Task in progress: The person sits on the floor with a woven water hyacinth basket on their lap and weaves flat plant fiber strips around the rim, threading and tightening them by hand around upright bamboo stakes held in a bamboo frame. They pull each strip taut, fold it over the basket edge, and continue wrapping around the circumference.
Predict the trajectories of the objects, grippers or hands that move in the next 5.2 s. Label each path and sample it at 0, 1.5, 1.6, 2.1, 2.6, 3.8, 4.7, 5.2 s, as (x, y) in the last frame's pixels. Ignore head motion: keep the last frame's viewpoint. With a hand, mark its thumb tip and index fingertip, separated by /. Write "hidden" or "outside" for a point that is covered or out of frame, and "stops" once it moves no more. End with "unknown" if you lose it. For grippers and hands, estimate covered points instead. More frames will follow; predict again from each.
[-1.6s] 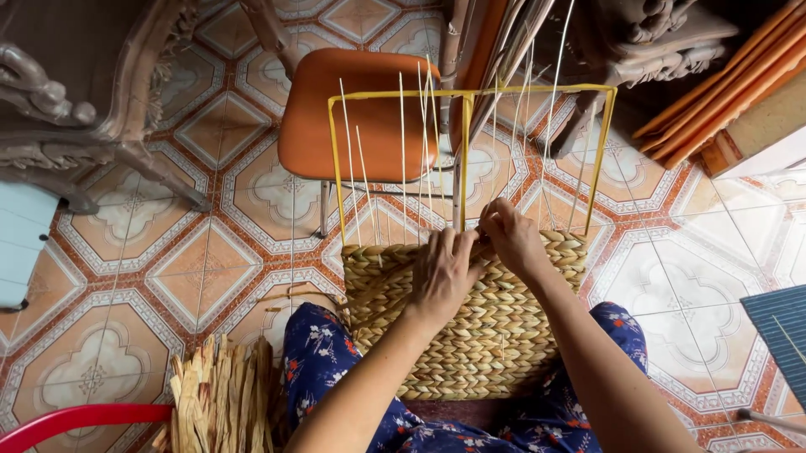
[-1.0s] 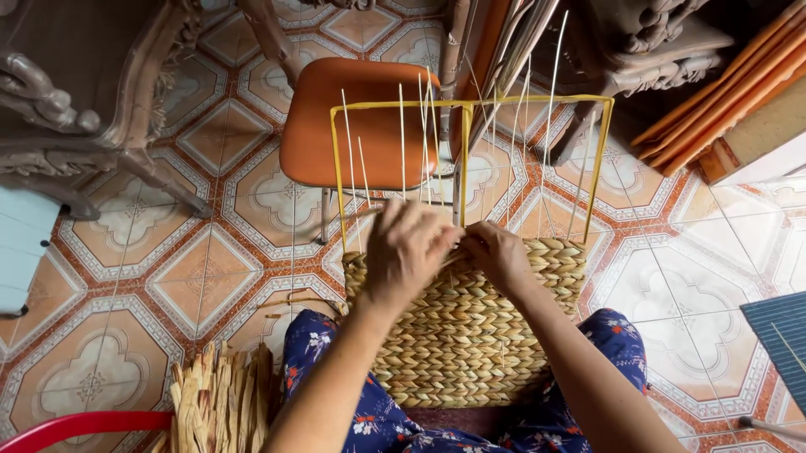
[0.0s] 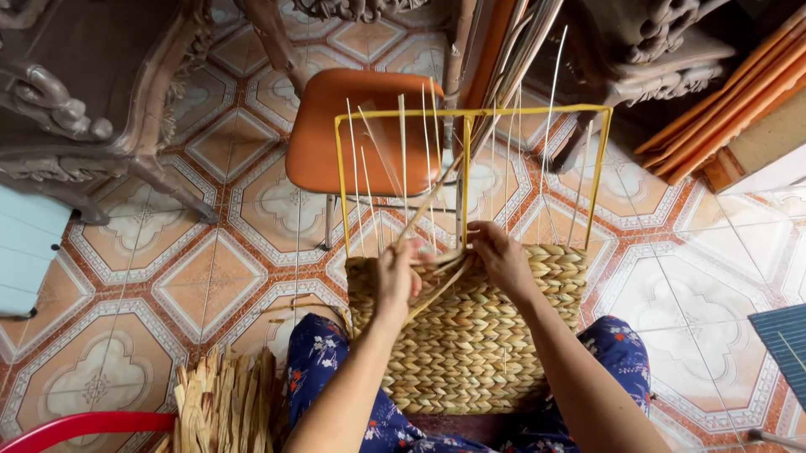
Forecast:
left hand: (406, 242)/(423, 245) (449, 222)/(454, 226) (443, 211)/(447, 221) (386, 222)/(414, 203) (453, 252)/(449, 253) (423, 263)/(415, 254) (426, 258)/(417, 247) (422, 272)/(418, 252)
right hand: (477, 240)/(469, 231) (460, 241)/(463, 239) (463, 241)/(464, 241) (458, 239)/(458, 236) (461, 241)/(465, 235) (437, 256)/(435, 246) (443, 247)/(440, 250) (441, 245)/(443, 243)

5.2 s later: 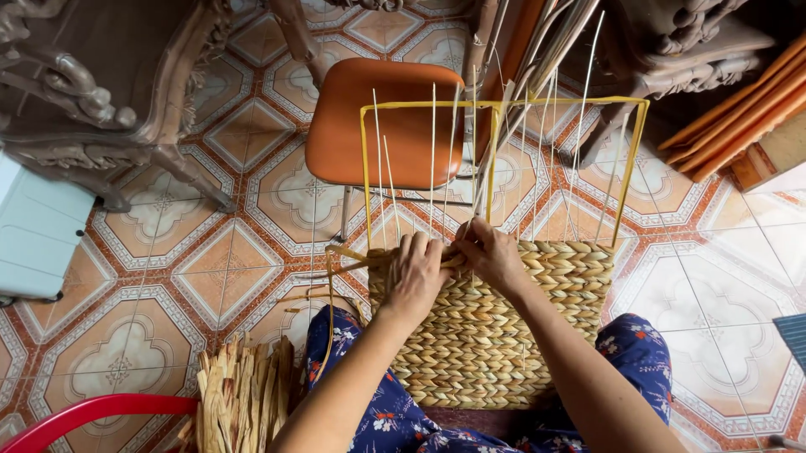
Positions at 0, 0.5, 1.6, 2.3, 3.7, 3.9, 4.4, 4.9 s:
left hand: (442, 267)/(438, 248) (434, 249)/(422, 243) (429, 248)/(410, 205) (438, 279)/(423, 244) (410, 251)/(412, 236) (402, 243)/(404, 234) (415, 223)/(417, 224) (411, 246)/(403, 233)
right hand: (461, 241)/(463, 239) (446, 251)/(447, 245) (445, 245)/(448, 244) (460, 234)/(458, 226) (444, 231)/(436, 226) (425, 248)/(420, 239) (432, 234)/(434, 228) (422, 238)/(419, 235)

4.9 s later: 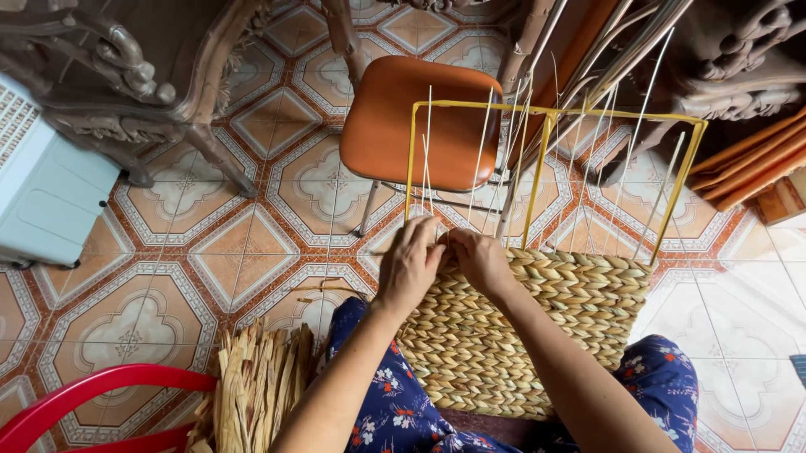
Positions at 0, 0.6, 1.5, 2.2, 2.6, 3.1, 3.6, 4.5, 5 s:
woven water hyacinth basket on frame: (516, 315) (520, 309) (523, 292) (520, 308) (508, 311) (512, 305) (512, 305) (513, 304) (519, 301)
flat dried fiber strip: hidden hidden (254, 373) (151, 371) (355, 286) (368, 274) (437, 245) (466, 195) (410, 270)
left hand: (443, 247)/(436, 232) (367, 256)/(367, 255) (276, 347)/(260, 345) (127, 246)/(123, 222) (436, 247)/(435, 239) (446, 247)/(440, 243) (419, 265)/(424, 247) (434, 237)/(435, 239) (408, 242)/(409, 237)
right hand: (451, 239)/(448, 237) (472, 245)/(463, 237) (514, 291)/(505, 285) (489, 270)/(484, 258) (454, 240)/(456, 235) (459, 260)/(462, 257) (453, 218)/(456, 219) (452, 230)/(453, 225) (435, 233)/(434, 231)

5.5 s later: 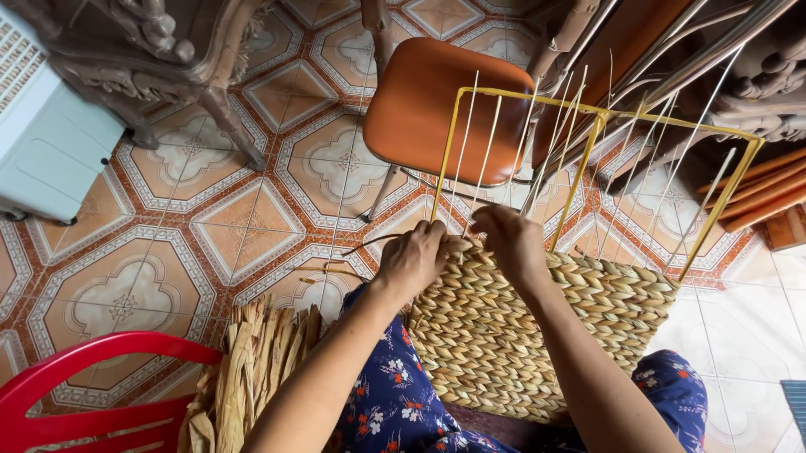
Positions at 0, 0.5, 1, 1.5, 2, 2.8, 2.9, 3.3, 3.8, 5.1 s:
woven water hyacinth basket on frame: (539, 316) (539, 315) (538, 316) (540, 316) (547, 311) (547, 316) (548, 317) (549, 323) (548, 328) (519, 322)
flat dried fiber strip: (393, 237) (408, 219) (430, 204) (405, 201) (432, 251) (410, 236) (415, 237) (445, 205) (409, 221) (378, 242)
left hand: (436, 251)/(434, 230) (443, 237)/(436, 240) (447, 214)/(440, 219) (415, 201)/(433, 215) (431, 231)/(417, 222) (415, 226)/(410, 221) (421, 214)/(410, 210) (437, 214)/(439, 209) (432, 221)/(433, 219) (406, 269)/(415, 262)
right hand: (474, 223)/(472, 216) (452, 231)/(455, 227) (459, 227)/(462, 225) (458, 226)/(457, 223) (454, 228)/(457, 220) (435, 238)/(435, 234) (440, 231)/(443, 227) (453, 216)/(459, 218) (445, 231)/(445, 231) (633, 360)/(650, 344)

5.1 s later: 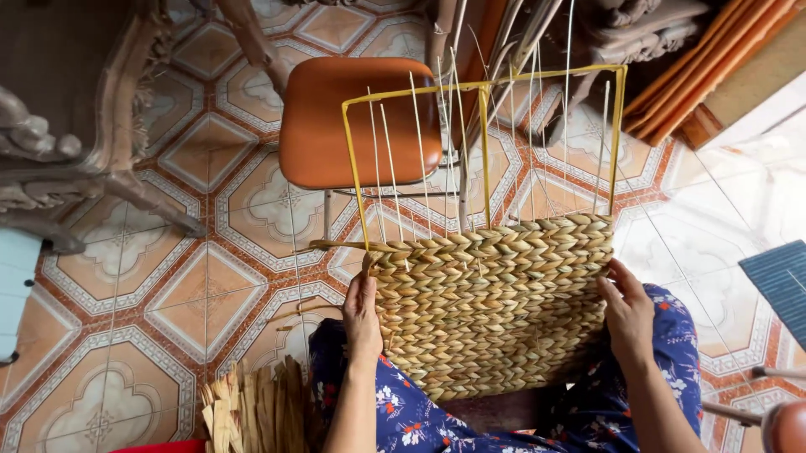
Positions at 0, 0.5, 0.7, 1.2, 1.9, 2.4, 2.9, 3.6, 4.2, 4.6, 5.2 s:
woven water hyacinth basket on frame: (491, 287) (513, 310) (526, 318) (525, 341) (527, 345) (528, 336) (530, 332) (521, 318) (512, 321) (517, 322) (518, 327)
flat dried fiber strip: (343, 244) (343, 244) (343, 244) (343, 244) (343, 244) (369, 280) (337, 284) (353, 292) (362, 306) (370, 315) (358, 309)
left hand: (370, 278)/(377, 268) (379, 302)/(389, 294) (390, 316)/(398, 306) (395, 331)/(402, 323) (399, 345)/(404, 339) (378, 323)/(382, 323) (322, 337)/(316, 327) (388, 300)/(394, 308) (391, 304)/(394, 297) (395, 311)/(391, 303) (385, 305)/(393, 301)
right hand: (603, 280)/(613, 260) (629, 312)/(647, 287) (643, 323)/(658, 301) (630, 346)/(659, 317) (643, 324)/(652, 300) (636, 305)/(644, 286) (637, 295)/(647, 283) (631, 288)/(634, 273) (474, 272)/(463, 252) (381, 282)/(389, 281) (371, 291)/(370, 287)

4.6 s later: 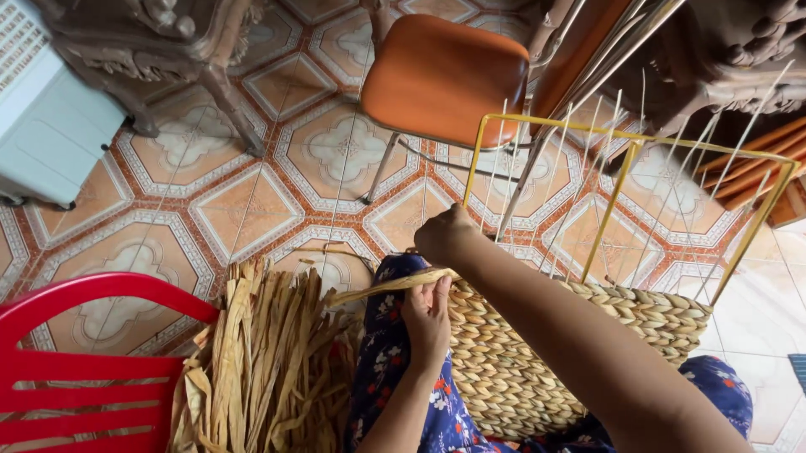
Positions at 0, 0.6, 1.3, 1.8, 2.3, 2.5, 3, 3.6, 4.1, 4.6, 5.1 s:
woven water hyacinth basket on frame: (564, 337) (566, 341) (579, 346) (578, 344) (566, 342) (564, 336) (565, 326) (557, 319) (553, 322) (568, 319) (568, 320)
orange chair with metal frame: (446, 82) (446, 82) (446, 82) (446, 82) (446, 82) (446, 82) (447, 92) (448, 117) (457, 125) (466, 108) (466, 108)
flat dried fiber strip: (393, 283) (385, 272) (453, 254) (473, 281) (513, 300) (553, 268) (579, 198) (598, 226) (618, 225) (503, 249) (461, 282)
left hand: (444, 279)/(440, 271) (437, 269)/(443, 269) (452, 256)/(464, 252) (455, 270)/(467, 273) (453, 288)/(454, 283) (448, 284)/(453, 286) (445, 282)/(451, 281) (439, 271)/(447, 279) (431, 267)/(440, 271) (433, 259)/(439, 242) (449, 258)/(456, 245)
right hand: (435, 248)/(441, 250) (425, 251)/(424, 248) (485, 259)/(484, 234) (503, 300)/(496, 287) (618, 314)/(598, 318) (756, 205)/(754, 201) (671, 11)/(669, 34) (667, 48)/(668, 71) (733, 79)/(755, 54) (565, 271)/(557, 236) (482, 298)/(483, 288)

